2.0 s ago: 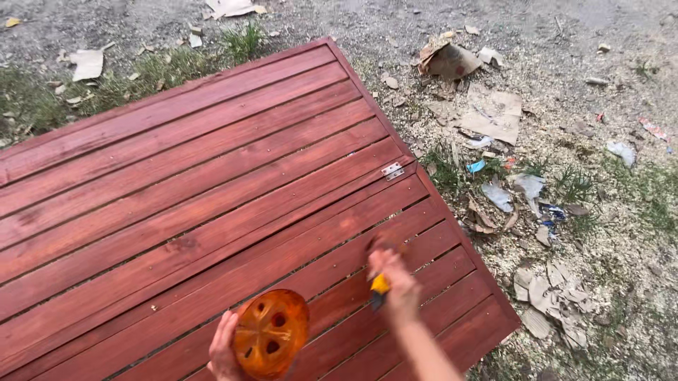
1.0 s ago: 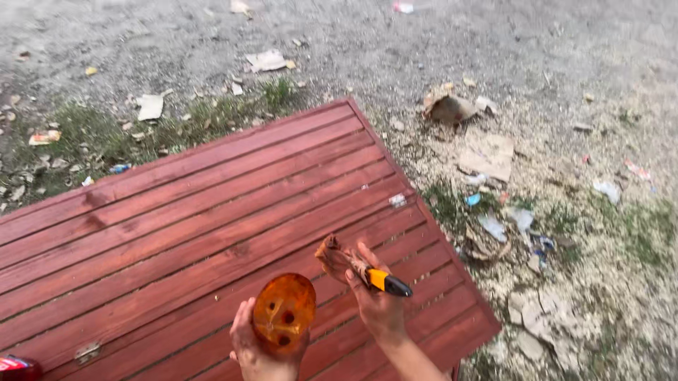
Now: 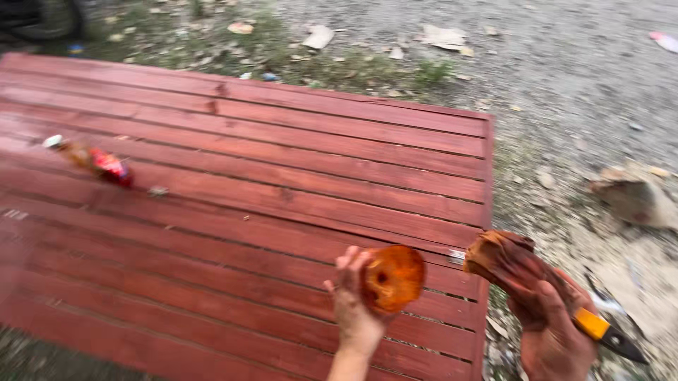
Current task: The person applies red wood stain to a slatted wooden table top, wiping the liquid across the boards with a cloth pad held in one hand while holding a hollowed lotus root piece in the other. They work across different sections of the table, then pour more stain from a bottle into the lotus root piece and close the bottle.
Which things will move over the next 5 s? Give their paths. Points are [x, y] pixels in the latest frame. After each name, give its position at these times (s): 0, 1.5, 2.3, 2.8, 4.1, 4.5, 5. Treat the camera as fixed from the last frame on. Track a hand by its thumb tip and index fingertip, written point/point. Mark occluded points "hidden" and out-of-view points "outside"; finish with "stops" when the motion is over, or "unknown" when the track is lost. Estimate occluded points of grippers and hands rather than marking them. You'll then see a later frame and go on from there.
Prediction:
orange-stained plastic cup (cut bottle bottom): [392, 278] [225, 280] [233, 282] [234, 287] [309, 279] [204, 274] [172, 258]
cloth-wrapped brush with yellow and black handle: [546, 293] [301, 239] [358, 272] [338, 268] [430, 290] [257, 254] [333, 282]
left hand: [401, 303]/[366, 251] [243, 288]/[196, 270] [253, 292]/[207, 270] [253, 298]/[206, 275] [326, 296]/[288, 259] [228, 285]/[178, 262] [193, 270]/[145, 242]
right hand: [546, 287]/[560, 269] [296, 233]/[304, 221] [360, 278]/[350, 263] [340, 282]/[327, 269] [429, 294]/[424, 279] [252, 264]/[245, 254] [335, 294]/[326, 274]

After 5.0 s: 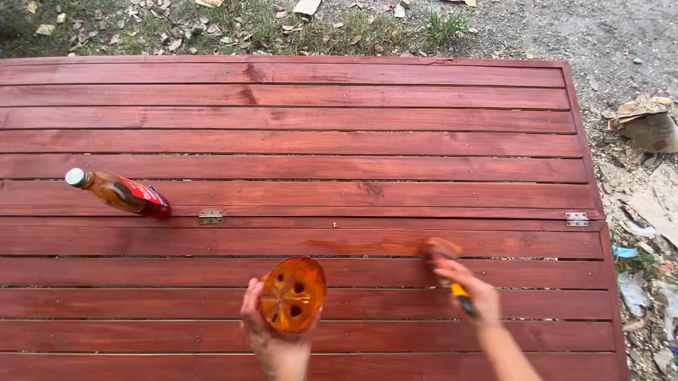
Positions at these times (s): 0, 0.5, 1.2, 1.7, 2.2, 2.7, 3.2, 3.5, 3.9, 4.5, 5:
orange-stained plastic cup (cut bottle bottom): [292, 295] [254, 315] [307, 300] [230, 281] [224, 280] [179, 286] [95, 321] [133, 321] [155, 336] [102, 371] outside
cloth-wrapped brush with yellow and black handle: [450, 275] [303, 265] [464, 260] [346, 267] [312, 263] [398, 256] [190, 267] [325, 266] [398, 268] [388, 293] [135, 367]
left hand: [317, 303]/[257, 285] [284, 319]/[217, 310] [333, 309]/[274, 293] [254, 293]/[195, 268] [245, 295]/[194, 263] [205, 298]/[144, 272] [134, 324]/[48, 317] [164, 326]/[86, 315] [187, 349]/[103, 325] outside/[25, 348] outside
right hand: [455, 287]/[439, 268] [305, 273]/[293, 267] [469, 266]/[458, 253] [354, 276]/[341, 268] [313, 269]/[302, 261] [391, 258]/[391, 247] [197, 279]/[181, 272] [328, 280]/[312, 259] [387, 269]/[397, 252] [382, 286]/[406, 264] [116, 367]/[154, 338]

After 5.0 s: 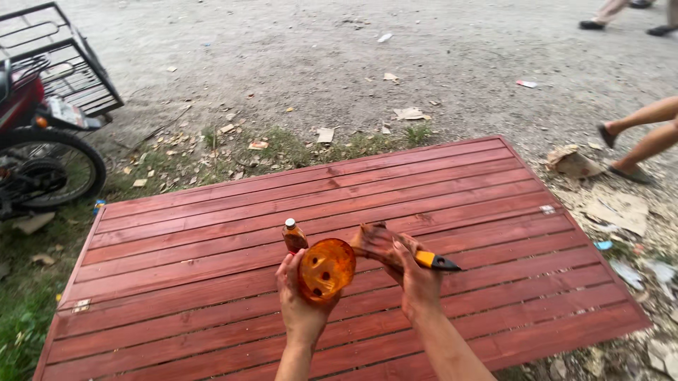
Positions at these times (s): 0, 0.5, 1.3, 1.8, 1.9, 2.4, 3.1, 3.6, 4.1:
orange-stained plastic cup (cut bottle bottom): [325, 271] [304, 272] [279, 275] [273, 259] [275, 258] [265, 235] [282, 225] [284, 222] [286, 244]
cloth-wrapped brush with yellow and black handle: [400, 250] [377, 249] [331, 259] [293, 270] [289, 270] [289, 262] [309, 251] [298, 251] [296, 268]
left hand: [340, 287]/[301, 251] [314, 293]/[278, 252] [293, 296]/[255, 254] [288, 272]/[241, 238] [291, 268]/[243, 235] [284, 239]/[235, 223] [291, 232]/[256, 205] [285, 229]/[256, 206] [286, 246]/[266, 225]
right hand: [399, 245]/[402, 240] [381, 247]/[386, 241] [335, 265]/[337, 242] [289, 285]/[283, 262] [283, 282]/[277, 260] [279, 270]/[275, 248] [297, 252]/[301, 232] [282, 252]/[282, 234] [290, 270]/[285, 255]

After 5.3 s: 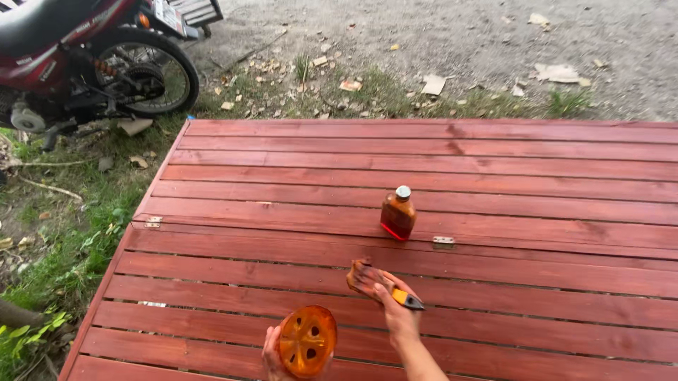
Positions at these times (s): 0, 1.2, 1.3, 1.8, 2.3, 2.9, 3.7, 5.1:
orange-stained plastic cup (cut bottle bottom): [306, 342] [216, 316] [216, 316] [318, 328] [367, 327] [421, 330] [268, 328] [138, 317]
cloth-wrapped brush with yellow and black handle: [383, 286] [257, 296] [254, 295] [460, 324] [433, 313] [625, 334] [378, 297] [204, 291]
left hand: [321, 340]/[273, 317] [238, 307]/[183, 286] [236, 307]/[181, 285] [339, 343]/[293, 307] [385, 341]/[340, 305] [434, 345]/[394, 303] [288, 339]/[242, 310] [166, 319]/[110, 297]
right hand: [378, 282]/[384, 268] [259, 307]/[252, 296] [256, 308]/[250, 296] [472, 338]/[453, 316] [433, 321]/[421, 310] [617, 339]/[613, 320] [366, 314]/[364, 290] [210, 305]/[202, 301]

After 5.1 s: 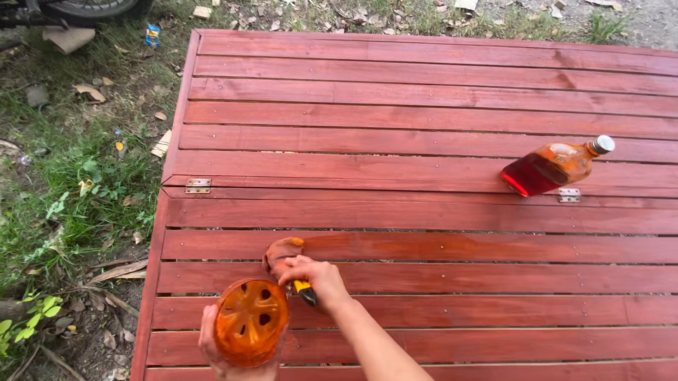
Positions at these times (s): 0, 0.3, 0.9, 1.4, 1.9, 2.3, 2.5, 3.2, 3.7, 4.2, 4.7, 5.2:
orange-stained plastic cup (cut bottle bottom): [250, 322] [288, 305] [249, 319] [365, 300] [373, 292] [242, 304] [164, 315] [127, 316] [106, 308] [79, 319] [112, 306] [66, 319]
cloth-wrapped brush with yellow and black handle: [291, 269] [421, 279] [293, 272] [518, 258] [554, 263] [361, 259] [279, 262] [321, 257] [287, 260] [212, 262] [335, 263] [168, 270]
left hand: [279, 316]/[209, 304] [314, 311]/[249, 290] [282, 320]/[212, 300] [383, 309]/[332, 275] [394, 303]/[339, 268] [270, 317]/[207, 288] [191, 316]/[110, 299] [162, 324]/[78, 301] [143, 317]/[56, 296] [119, 322]/[22, 305] [149, 314]/[63, 293] [111, 318]/[10, 306]
right hand: [305, 284]/[293, 281] [427, 291]/[410, 283] [303, 279]/[289, 272] [511, 258]/[517, 245] [548, 271]/[551, 249] [356, 276]/[349, 255] [275, 270]/[264, 258] [306, 260]/[311, 244] [278, 268]/[281, 251] [209, 271]/[196, 258] [337, 275]/[325, 253] [164, 278]/[157, 262]

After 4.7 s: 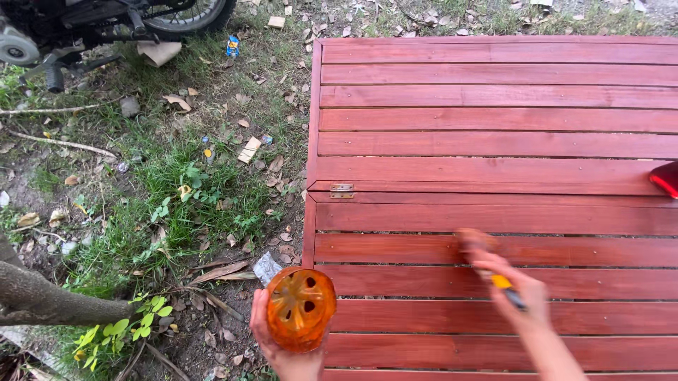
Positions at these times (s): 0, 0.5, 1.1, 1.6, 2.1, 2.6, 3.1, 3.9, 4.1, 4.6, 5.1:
orange-stained plastic cup (cut bottle bottom): [300, 308] [266, 320] [410, 303] [565, 305] outside outside outside outside outside outside outside
cloth-wrapped brush with yellow and black handle: [489, 268] [317, 273] [500, 253] outside outside outside outside hidden hidden hidden outside
left hand: [327, 316]/[262, 295] [297, 320]/[226, 307] [432, 316]/[378, 281] [582, 323]/[533, 274] outside outside outside outside outside outside outside
right hand: [491, 280]/[478, 257] [314, 281]/[307, 265] [494, 251]/[495, 238] outside outside outside outside unknown

